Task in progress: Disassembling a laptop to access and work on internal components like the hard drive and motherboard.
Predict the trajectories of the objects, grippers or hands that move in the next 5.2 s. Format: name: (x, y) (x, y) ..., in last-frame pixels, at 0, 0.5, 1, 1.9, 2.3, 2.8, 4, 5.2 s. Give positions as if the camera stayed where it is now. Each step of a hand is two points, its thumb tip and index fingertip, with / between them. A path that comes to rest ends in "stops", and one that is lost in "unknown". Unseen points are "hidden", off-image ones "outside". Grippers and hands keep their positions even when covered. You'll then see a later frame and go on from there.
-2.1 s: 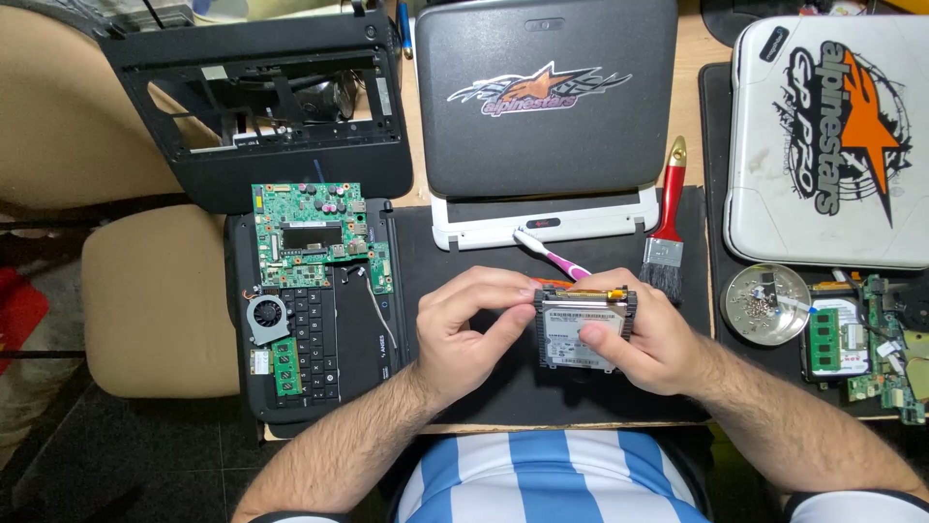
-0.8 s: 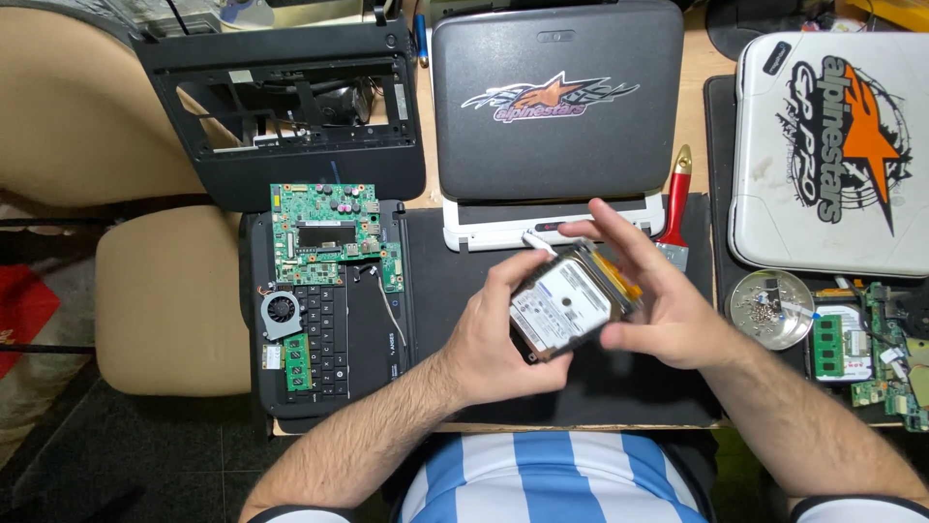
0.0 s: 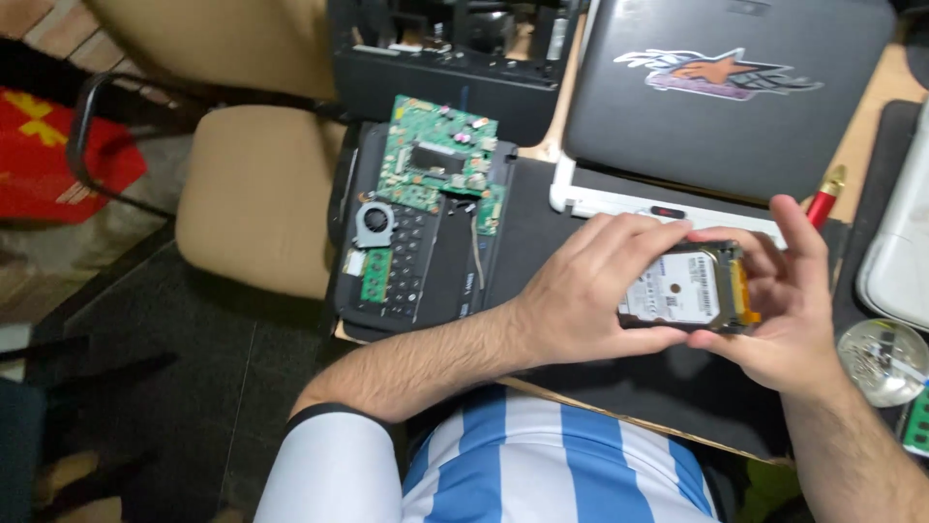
laptop hard drive in caddy: (682, 286) (582, 318) (433, 291) (432, 261) stops
pink and white toothbrush: (660, 248) (660, 248) (660, 248) (660, 248) (660, 248) (660, 248) (709, 266) (683, 275)
short thin cable with white connectors: (476, 250) (476, 250) (476, 250) (475, 249) (480, 256) (622, 354) (687, 292) (665, 293)
left hand: (686, 333)/(685, 227) (564, 376)/(533, 301) (441, 325)/(389, 298) (445, 308)/(408, 275) (453, 306)/(420, 274) (634, 327)/(647, 309) (684, 251)/(693, 248) (656, 219)/(658, 215)
right hand: (698, 345)/(779, 201) (610, 344)/(615, 274) (479, 309)/(440, 291) (472, 307)/(478, 307) (473, 306)/(470, 303) (632, 322)/(609, 328) (724, 259)/(719, 258) (691, 284)/(688, 258)

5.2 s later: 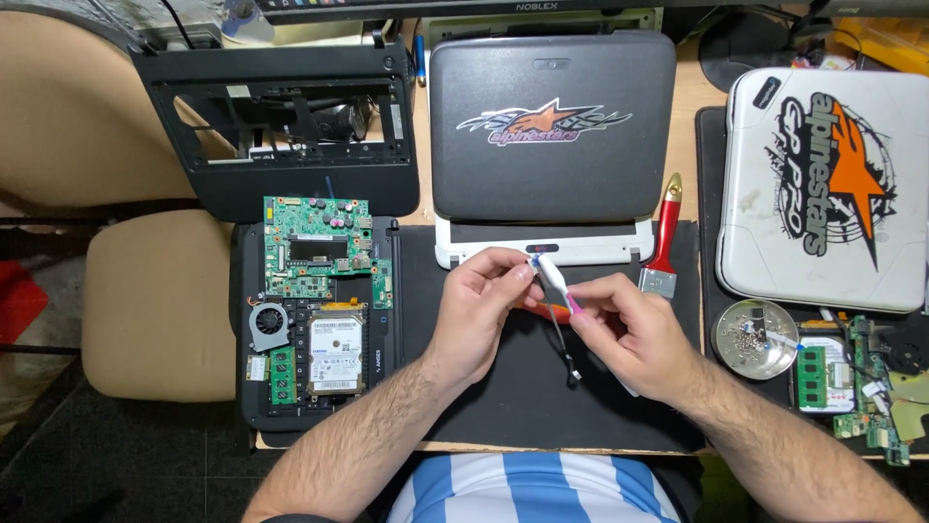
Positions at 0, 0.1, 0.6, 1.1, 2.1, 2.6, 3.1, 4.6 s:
short thin cable with white connectors: (559, 331) (558, 330) (551, 316) (562, 336) (540, 330) (541, 327) (558, 338) (552, 343)
left hand: (528, 269)/(532, 263) (526, 269)/(531, 263) (524, 269)/(528, 272) (538, 281)/(541, 282) (528, 276)/(532, 267) (532, 275)/(530, 267) (546, 290)/(542, 283) (545, 291)/(541, 282)
right hand: (579, 318)/(571, 294) (579, 318)/(572, 295) (570, 314)/(563, 306) (575, 314)/(569, 305) (574, 311)/(568, 308) (571, 311)/(566, 306) (570, 313)/(568, 310) (567, 313)/(566, 316)

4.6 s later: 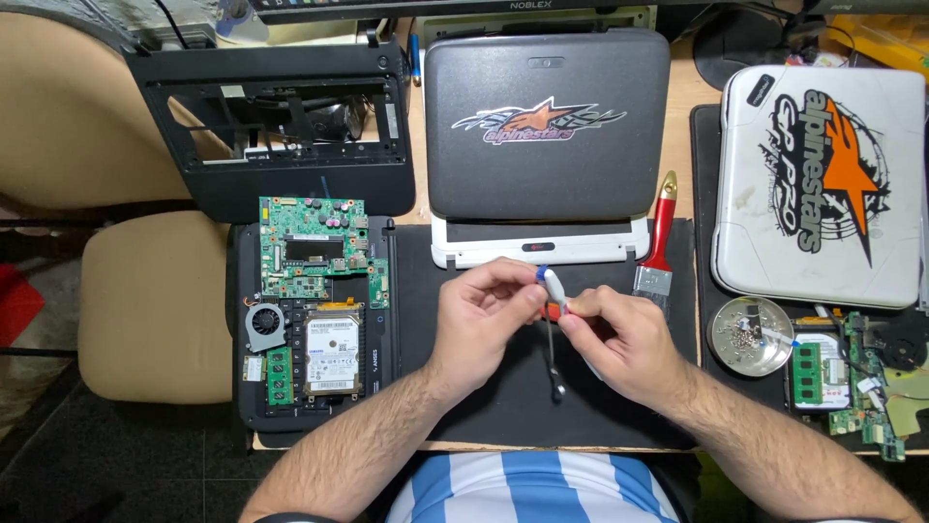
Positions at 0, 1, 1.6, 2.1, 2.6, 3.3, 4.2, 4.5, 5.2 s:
pink and white toothbrush: (566, 311) (559, 314) (561, 309) (564, 308) (563, 311) (560, 301) stops
short thin cable with white connectors: (550, 341) (523, 309) (548, 313) (557, 336) (550, 333) (553, 319) (563, 327) (559, 322) (532, 274)
left hand: (543, 289)/(539, 280) (505, 259)/(508, 251) (532, 278)/(531, 261) (544, 293)/(541, 280) (542, 295)/(543, 279) (530, 273)/(535, 263) (526, 271)/(527, 262) (517, 268)/(516, 257) (521, 272)/(522, 265)
right hand: (565, 311)/(564, 314) (560, 317)/(558, 318) (564, 308)/(559, 308) (564, 310)/(563, 315) (559, 312)/(558, 318) (568, 303)/(559, 303) (565, 297)/(559, 285) stops

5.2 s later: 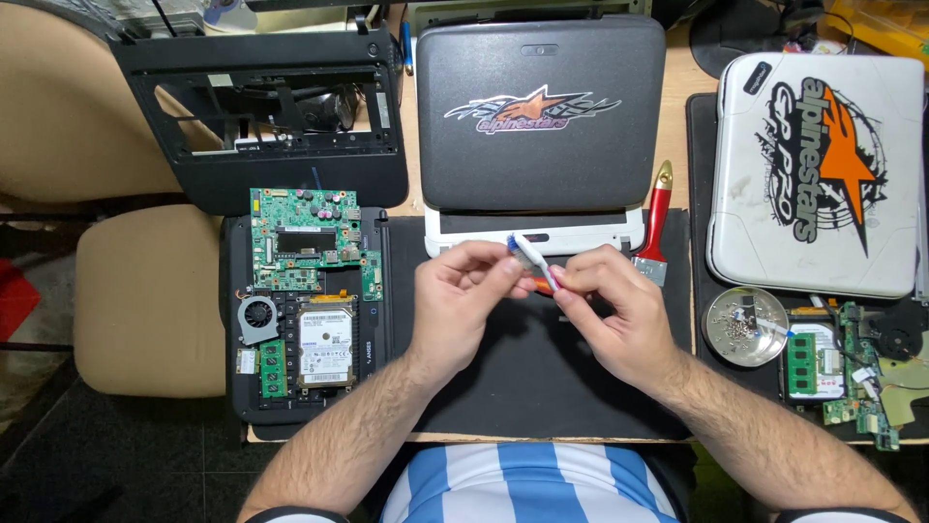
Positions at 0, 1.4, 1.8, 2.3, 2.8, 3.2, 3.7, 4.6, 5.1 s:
pink and white toothbrush: (555, 283) (557, 285) (573, 276) (601, 260) (576, 319) (576, 285) (564, 280) (554, 286) (551, 286)
short thin cable with white connectors: (525, 264) (548, 310) (540, 274) (580, 256) (527, 284) (506, 297) (504, 298) (502, 313) (492, 300)
left hand: (515, 263)/(515, 256) (527, 268)/(530, 261) (529, 275)/(526, 265) (586, 332)/(593, 334) (521, 262)/(524, 240) (519, 255)/(526, 233) (516, 255)/(519, 238) (513, 256)/(514, 240) (497, 250)/(498, 235)
right hand: (558, 283)/(552, 279) (558, 286)/(557, 281) (582, 275)/(570, 266) (575, 274)/(586, 256) (548, 322)/(545, 313) (585, 282)/(563, 273) (561, 293)/(563, 272) (558, 296)/(553, 284) (557, 293)/(554, 285)

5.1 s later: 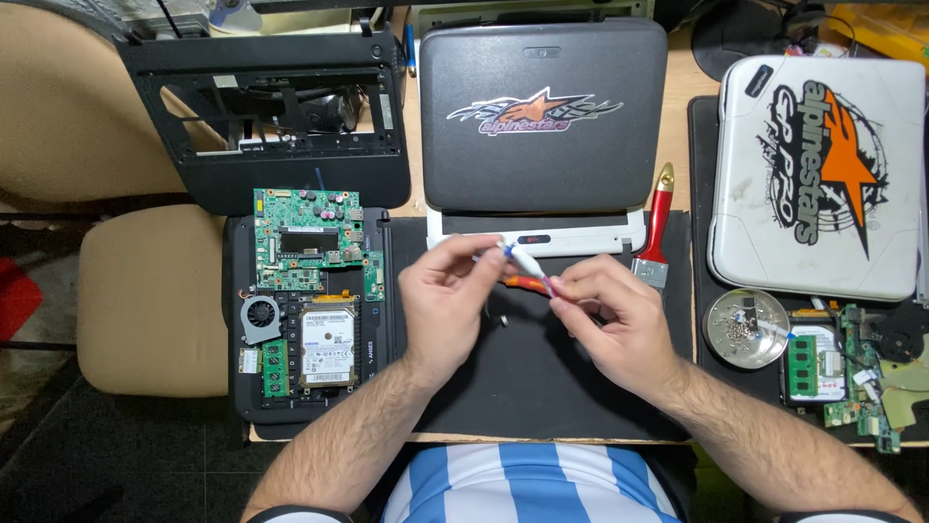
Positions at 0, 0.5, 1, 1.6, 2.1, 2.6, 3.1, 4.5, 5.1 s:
pink and white toothbrush: (552, 289) (556, 285) (568, 272) (562, 288) (585, 297) (646, 311) (624, 308) (570, 302) (568, 303)
short thin cable with white connectors: (493, 302) (501, 280) (508, 256) (520, 276) (569, 302) (590, 343) (568, 279) (483, 238) (473, 237)
left hand: (498, 252)/(499, 238) (530, 270)/(530, 253) (511, 262)/(513, 237) (522, 276)/(503, 281) (564, 322)/(560, 331) (586, 351)/(581, 349) (560, 318)/(562, 313) (524, 276)/(527, 275) (524, 274)/(525, 268)
right hand: (558, 296)/(554, 288) (561, 293)/(559, 285) (574, 283)/(568, 270) (568, 297)/(561, 285) (570, 322)/(581, 287) (582, 349)/(607, 315) (574, 322)/(573, 299) (572, 309)/(562, 288) (573, 315)/(565, 292)

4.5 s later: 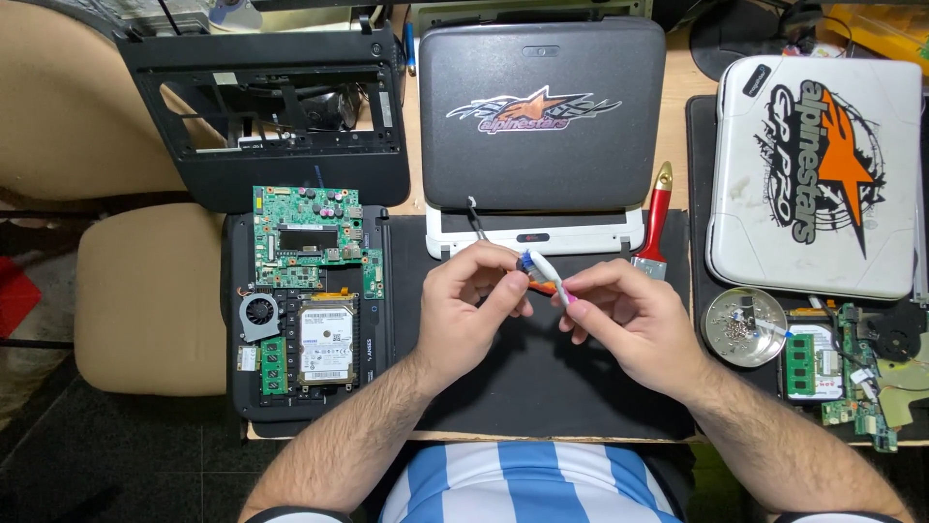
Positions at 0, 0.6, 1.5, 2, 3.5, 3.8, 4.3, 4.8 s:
short thin cable with white connectors: (482, 235) (472, 234) (467, 232) (470, 227) (478, 228) (473, 228) (493, 240) (568, 279)
left hand: (523, 273)/(526, 272) (523, 271)/(524, 265) (523, 272)/(518, 262) (514, 270)/(507, 262) (524, 278)/(516, 267) (520, 273)/(513, 264) (544, 301)/(536, 288) (580, 344)/(592, 355)
right hand: (571, 307)/(561, 286) (572, 312)/(563, 289) (568, 316)/(561, 297) (566, 313)/(561, 299) (566, 305)/(561, 297) (564, 304)/(561, 298) (573, 303)/(568, 293) (559, 295)/(572, 270)

